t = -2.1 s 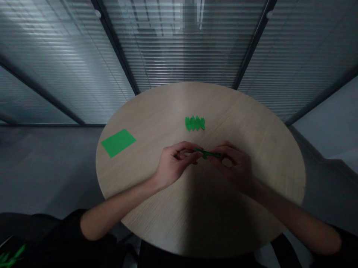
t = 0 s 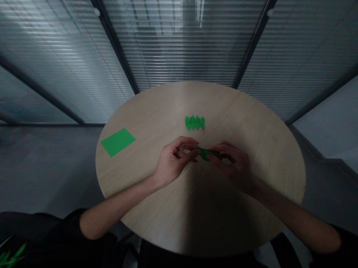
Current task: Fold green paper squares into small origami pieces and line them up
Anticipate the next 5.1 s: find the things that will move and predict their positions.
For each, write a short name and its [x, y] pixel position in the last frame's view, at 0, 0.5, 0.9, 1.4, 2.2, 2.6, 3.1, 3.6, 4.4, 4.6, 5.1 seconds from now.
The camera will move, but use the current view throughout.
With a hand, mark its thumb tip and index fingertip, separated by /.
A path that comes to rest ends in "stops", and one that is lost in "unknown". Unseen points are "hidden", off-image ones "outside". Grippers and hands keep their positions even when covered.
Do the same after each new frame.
left hand: [201, 152]/[197, 146] [200, 152]/[195, 149] [201, 153]/[192, 144] [200, 153]/[193, 146] [198, 155]/[193, 154] [198, 157]/[194, 157] [198, 157]/[194, 157] [201, 154]/[191, 156] [202, 155]/[191, 153] [201, 153]/[191, 149] [200, 152]/[194, 147]

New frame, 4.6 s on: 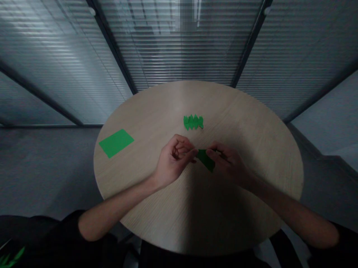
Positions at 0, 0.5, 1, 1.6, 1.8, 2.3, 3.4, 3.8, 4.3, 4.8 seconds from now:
partly folded green origami paper: [206, 158] [206, 157] [207, 157] [205, 152] [207, 152] [207, 153] [207, 149] [206, 149] [205, 145] [206, 146]
left hand: [200, 152]/[190, 148] [199, 150]/[193, 146] [203, 163]/[203, 153] [198, 156]/[197, 152] [198, 156]/[197, 151] [196, 153]/[195, 153] [194, 156]/[194, 155] stops
right hand: [205, 150]/[207, 158] [206, 149]/[209, 156] [206, 147]/[200, 152] [202, 160]/[200, 145] [204, 158]/[202, 146] [204, 162]/[202, 147] [207, 155]/[209, 144] [203, 158]/[206, 144] [206, 153]/[210, 145] [206, 153]/[208, 145]

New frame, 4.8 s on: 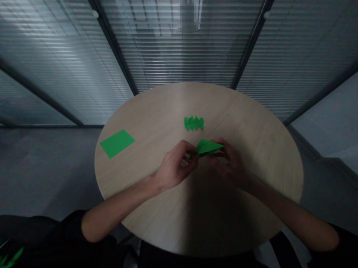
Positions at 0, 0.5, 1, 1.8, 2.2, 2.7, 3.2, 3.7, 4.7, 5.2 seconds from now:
partly folded green origami paper: [207, 148] [206, 150] [205, 150] [206, 148] [202, 156] [201, 156] [205, 158] [206, 159] [208, 154] [207, 155]
left hand: [195, 158]/[196, 156] [196, 157]/[198, 156] [198, 158]/[198, 155] [193, 150]/[191, 149] [203, 166]/[203, 148] [197, 160]/[197, 151] [198, 159]/[200, 155] [196, 159]/[201, 159] [201, 164]/[197, 147] [200, 162]/[202, 158]
right hand: [206, 155]/[208, 147] [207, 156]/[208, 145] [211, 154]/[210, 155] [207, 153]/[211, 147] [206, 159]/[208, 157] [206, 162]/[204, 154] [211, 157]/[208, 155] [208, 160]/[208, 150] [211, 156]/[215, 155] [211, 157]/[211, 158]

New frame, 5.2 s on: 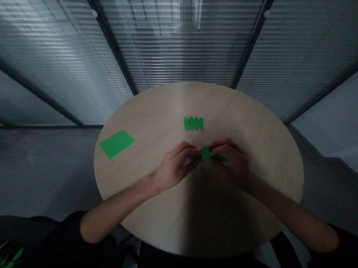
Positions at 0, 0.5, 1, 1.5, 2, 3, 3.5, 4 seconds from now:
left hand: [199, 162]/[202, 158] [200, 162]/[203, 158] [200, 160]/[199, 160] [198, 159]/[194, 162] [200, 162]/[197, 157] [199, 161]/[196, 158] [202, 163]/[194, 153] [203, 160]/[200, 153]

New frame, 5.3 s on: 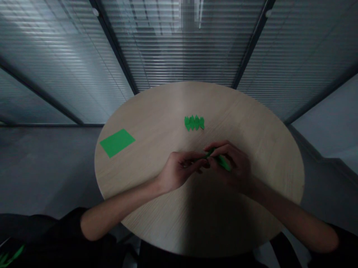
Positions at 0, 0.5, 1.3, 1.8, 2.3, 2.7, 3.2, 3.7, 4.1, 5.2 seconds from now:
left hand: [206, 163]/[210, 162] [210, 163]/[212, 162] [205, 164]/[211, 161] [205, 165]/[210, 162] [205, 164]/[207, 165] [204, 161]/[209, 166] [204, 159]/[209, 168] [206, 163]/[208, 170] [205, 164]/[206, 169] [203, 165]/[203, 165]
right hand: [209, 159]/[212, 158] [209, 160]/[212, 159] [209, 160]/[209, 154] [209, 162]/[209, 153] [210, 161]/[210, 158] [211, 161]/[211, 156] [210, 159]/[212, 155] [209, 161]/[210, 156] [208, 164]/[208, 158] [210, 167]/[206, 157]

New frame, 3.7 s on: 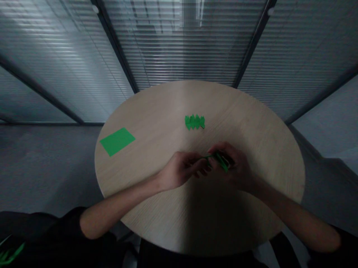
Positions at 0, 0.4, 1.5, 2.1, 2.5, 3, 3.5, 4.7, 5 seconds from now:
left hand: [206, 162]/[208, 169] [206, 163]/[206, 168] [203, 164]/[203, 164] [200, 156]/[197, 162] [204, 161]/[200, 163] [205, 160]/[201, 164] [208, 162]/[204, 155] [207, 161]/[203, 154] [206, 160]/[202, 158]

